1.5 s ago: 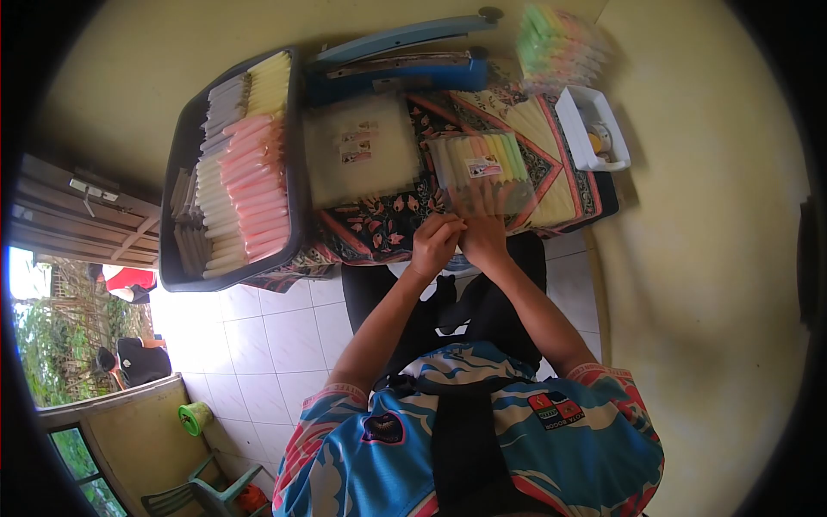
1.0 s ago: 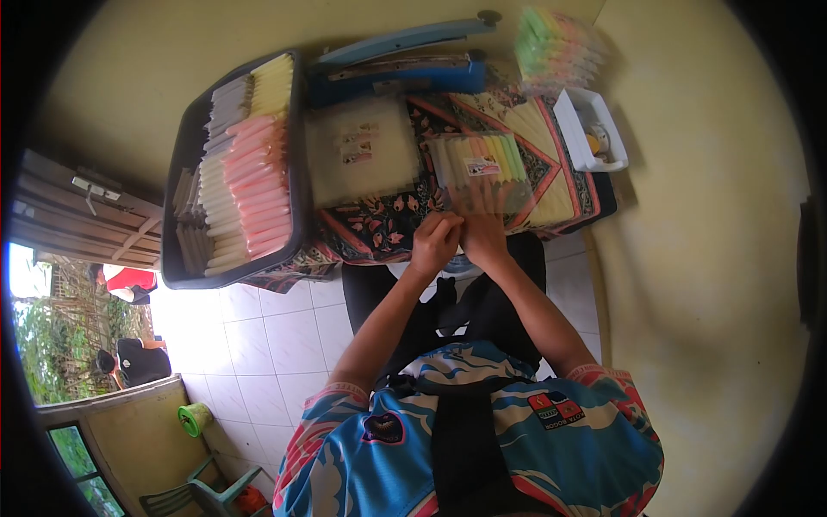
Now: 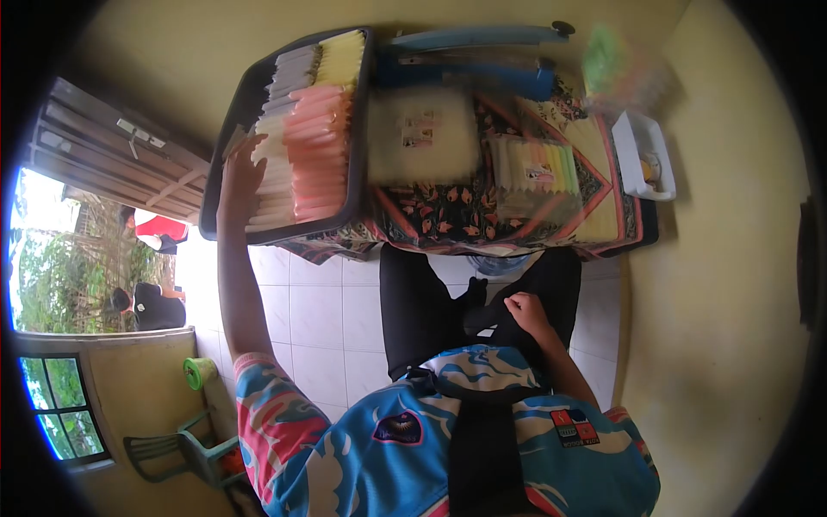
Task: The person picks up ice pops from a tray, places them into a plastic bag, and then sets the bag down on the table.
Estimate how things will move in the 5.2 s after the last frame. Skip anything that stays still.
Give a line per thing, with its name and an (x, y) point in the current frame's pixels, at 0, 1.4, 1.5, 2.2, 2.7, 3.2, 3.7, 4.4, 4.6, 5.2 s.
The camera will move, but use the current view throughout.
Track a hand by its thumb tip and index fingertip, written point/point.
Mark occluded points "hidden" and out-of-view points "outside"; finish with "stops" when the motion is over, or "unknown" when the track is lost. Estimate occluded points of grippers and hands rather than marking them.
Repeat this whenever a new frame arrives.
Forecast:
white ice pop: hidden (256, 234) (332, 224) (493, 227) (524, 252) (521, 248) (519, 198) (515, 173) (515, 163) (513, 164)
white ice pop: hidden (264, 227) (342, 217) (500, 228) (482, 202) (512, 216) (509, 227) stops
left hand: (262, 156)/(264, 138) (275, 266)/(290, 245) (338, 258)/(359, 247) (510, 239)/(509, 240) (496, 211)/(488, 205) (504, 221)/(501, 211) (499, 224)/(503, 215) (504, 222)/(503, 218) (504, 221)/(503, 219) (504, 219)/(501, 211)
right hand: (505, 301)/(511, 304) (486, 299)/(488, 299) (479, 292)/(481, 291) (497, 263)/(507, 254) (527, 277)/(534, 277) (524, 272)/(534, 274) (525, 228)/(532, 223) (517, 213)/(520, 187) stops

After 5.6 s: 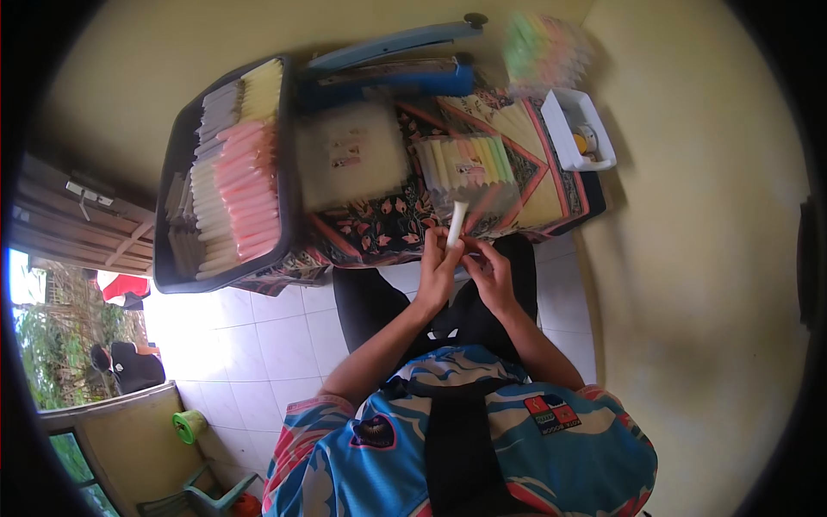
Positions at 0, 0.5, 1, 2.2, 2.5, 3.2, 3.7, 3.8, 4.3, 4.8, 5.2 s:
white ice pop: (456, 225) (475, 237) (469, 230) (451, 170) (446, 162) hidden hidden hidden hidden hidden hidden
left hand: (458, 242)/(450, 234) (469, 243)/(461, 233) (452, 213)/(451, 206) (450, 210)/(451, 206) (451, 211)/(452, 208) (452, 212)/(452, 210) (453, 212)/(452, 209) (453, 211)/(452, 208) (446, 234)/(448, 229) (284, 265)/(290, 268) (243, 225)/(235, 200)
right hand: (460, 259)/(461, 241) (480, 269)/(485, 258) (475, 255)/(479, 251) (460, 210)/(457, 177) (456, 208)/(460, 175) (448, 194)/(450, 157) (447, 195)/(451, 161) (452, 207)/(457, 171) (461, 226)/(461, 203) (492, 308)/(493, 299) (501, 302)/(500, 297)

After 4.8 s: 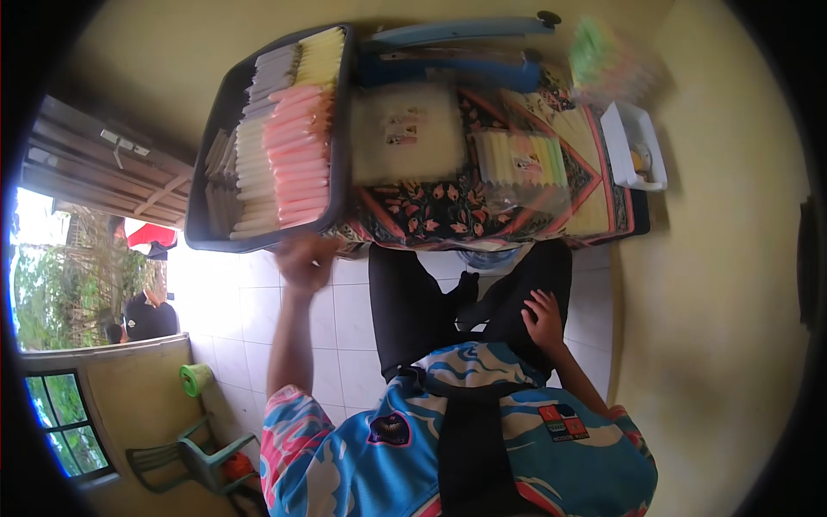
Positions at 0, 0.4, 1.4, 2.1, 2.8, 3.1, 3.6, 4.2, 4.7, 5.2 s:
pink ice pop: hidden hidden (296, 185) (307, 178) (511, 275) (552, 248) (530, 222) (521, 191) (523, 169) hidden
pink ice pop: hidden hidden (296, 194) (308, 189) (496, 273) (446, 255) hidden hidden hidden hidden
left hand: (329, 237)/(335, 241) (288, 190)/(283, 163) (283, 197)/(277, 179) (268, 185)/(263, 180) (484, 251)/(486, 236) (463, 207)/(462, 213) (515, 215)/(507, 193) (514, 204)/(509, 200) stops
right hand: (525, 310)/(527, 301) (533, 306)/(534, 300) (535, 300)/(535, 296) (510, 275)/(510, 265) (522, 289)/(521, 276) (558, 264)/(557, 257) (531, 242)/(532, 230) (517, 207)/(520, 202) (513, 203)/(522, 173) (510, 196)/(524, 160)

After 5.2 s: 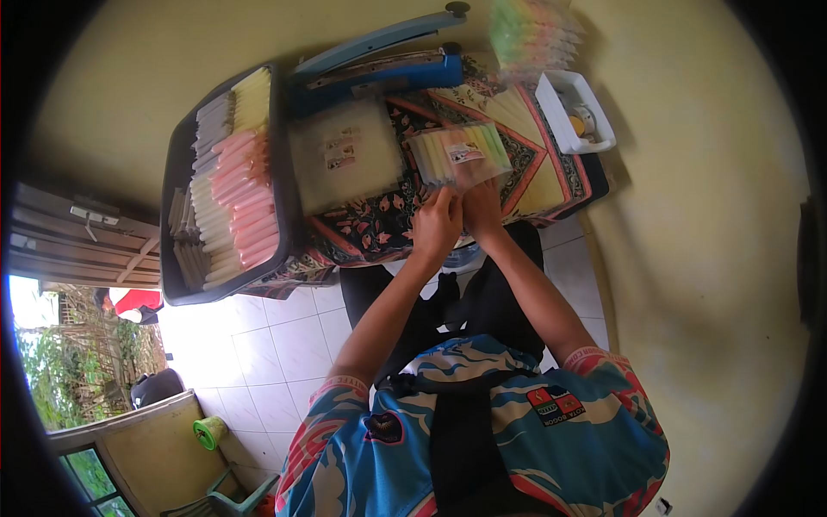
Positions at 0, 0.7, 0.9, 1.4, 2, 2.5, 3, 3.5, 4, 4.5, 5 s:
pink ice pop: hidden (425, 245) (437, 242) (497, 229) (483, 242) (477, 210) hidden hidden hidden hidden hidden
left hand: (458, 200)/(453, 201) (410, 202)/(420, 201) (408, 207)/(422, 201) (468, 238)/(470, 230) (463, 208)/(460, 194) (469, 194)/(469, 189) (469, 195)/(469, 190) stops
right hand: (453, 192)/(458, 154) (501, 241)/(508, 220) (468, 264)/(468, 246) (503, 235)/(500, 218) (484, 257)/(486, 237) (480, 222)/(480, 218) (475, 206)/(476, 194) (467, 201)/(468, 174) (464, 206)/(464, 177) (456, 189)/(458, 157) (454, 193)/(457, 161)

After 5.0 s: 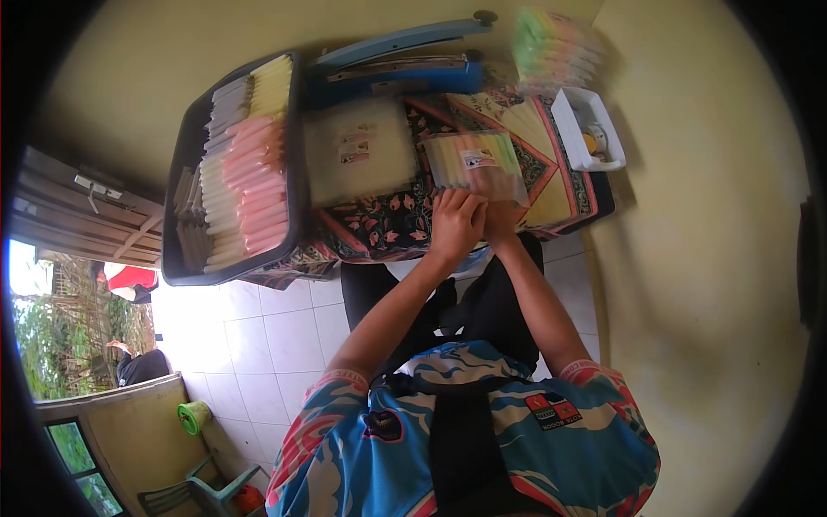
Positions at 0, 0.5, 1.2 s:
left hand: (482, 205)/(482, 203) (481, 209)/(482, 203) (225, 166)/(223, 157)
right hand: (465, 199)/(470, 168) (467, 203)/(470, 177) (513, 297)/(515, 282)

